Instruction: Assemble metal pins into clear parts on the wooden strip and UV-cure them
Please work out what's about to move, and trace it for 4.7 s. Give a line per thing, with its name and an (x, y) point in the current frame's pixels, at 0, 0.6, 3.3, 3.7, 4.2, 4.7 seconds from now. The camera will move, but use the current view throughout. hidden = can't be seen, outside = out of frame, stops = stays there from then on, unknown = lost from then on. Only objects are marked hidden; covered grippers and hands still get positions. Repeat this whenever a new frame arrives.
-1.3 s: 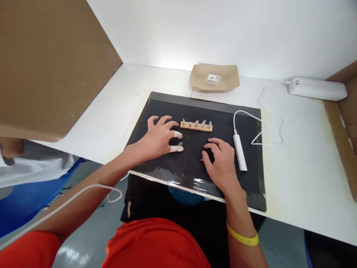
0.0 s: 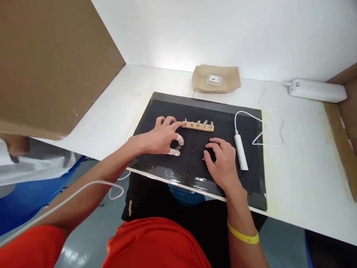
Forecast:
small clear plastic part: (178, 147) (177, 149) hidden (199, 123) stops

